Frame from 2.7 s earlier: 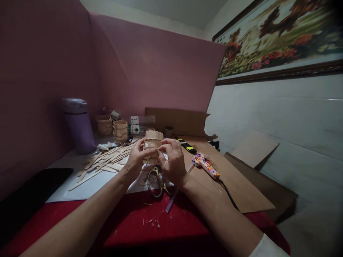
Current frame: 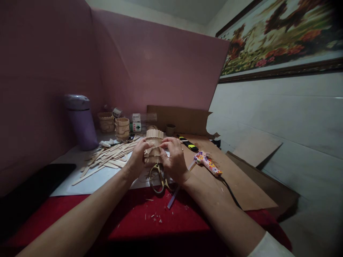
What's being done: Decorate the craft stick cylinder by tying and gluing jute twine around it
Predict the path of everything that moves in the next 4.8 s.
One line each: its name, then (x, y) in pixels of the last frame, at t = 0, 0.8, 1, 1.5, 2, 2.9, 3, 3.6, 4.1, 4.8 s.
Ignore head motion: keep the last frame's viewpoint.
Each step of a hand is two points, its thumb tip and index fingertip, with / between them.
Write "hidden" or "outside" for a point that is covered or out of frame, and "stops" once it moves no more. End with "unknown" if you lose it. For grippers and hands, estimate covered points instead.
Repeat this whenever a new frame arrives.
left hand: (154, 145)/(154, 140) (155, 148)/(154, 138) (157, 148)/(155, 138) (157, 149)/(156, 138) (158, 149)/(154, 137) (158, 150)/(154, 137) (158, 150)/(154, 137) (161, 150)/(153, 136) stops

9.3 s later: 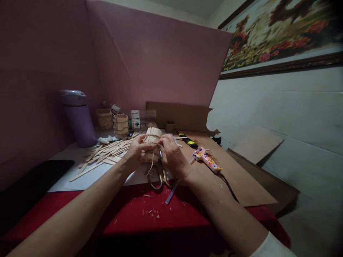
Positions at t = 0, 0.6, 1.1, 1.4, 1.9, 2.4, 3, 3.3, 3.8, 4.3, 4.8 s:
left hand: (158, 145)/(153, 137) (154, 145)/(154, 138) (154, 147)/(154, 136) (158, 147)/(154, 134) (158, 147)/(154, 134) (158, 145)/(155, 136) (151, 142)/(153, 136) (153, 143)/(152, 137) stops

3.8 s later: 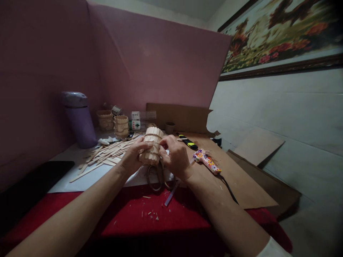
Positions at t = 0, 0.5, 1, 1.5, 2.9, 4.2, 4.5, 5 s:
right hand: (162, 146)/(160, 147) (161, 145)/(160, 147) (162, 145)/(160, 147) (163, 145)/(160, 147) (160, 147)/(158, 149) (164, 143)/(160, 143) (159, 148)/(153, 146) (159, 149)/(152, 147)

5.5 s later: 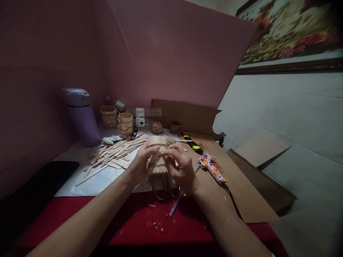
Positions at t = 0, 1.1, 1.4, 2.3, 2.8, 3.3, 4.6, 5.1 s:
left hand: (163, 148)/(159, 144) (161, 152)/(158, 142) (161, 152)/(158, 143) (163, 155)/(163, 143) (165, 157)/(163, 143) (166, 156)/(163, 143) stops
right hand: (169, 158)/(161, 157) (166, 157)/(160, 154) (165, 160)/(159, 157) (168, 153)/(166, 157) (168, 153)/(166, 156) stops

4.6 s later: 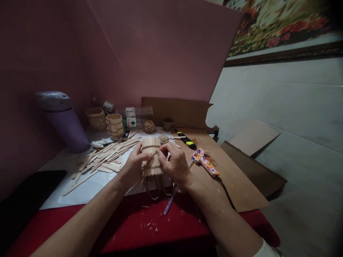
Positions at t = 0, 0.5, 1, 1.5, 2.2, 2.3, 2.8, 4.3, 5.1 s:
left hand: (157, 155)/(154, 143) (158, 155)/(152, 143) (155, 155)/(153, 143) (156, 155)/(154, 143) (155, 155)/(151, 144) (155, 155)/(151, 143) (155, 155)/(152, 143) (150, 159)/(157, 142) (152, 164)/(160, 142)

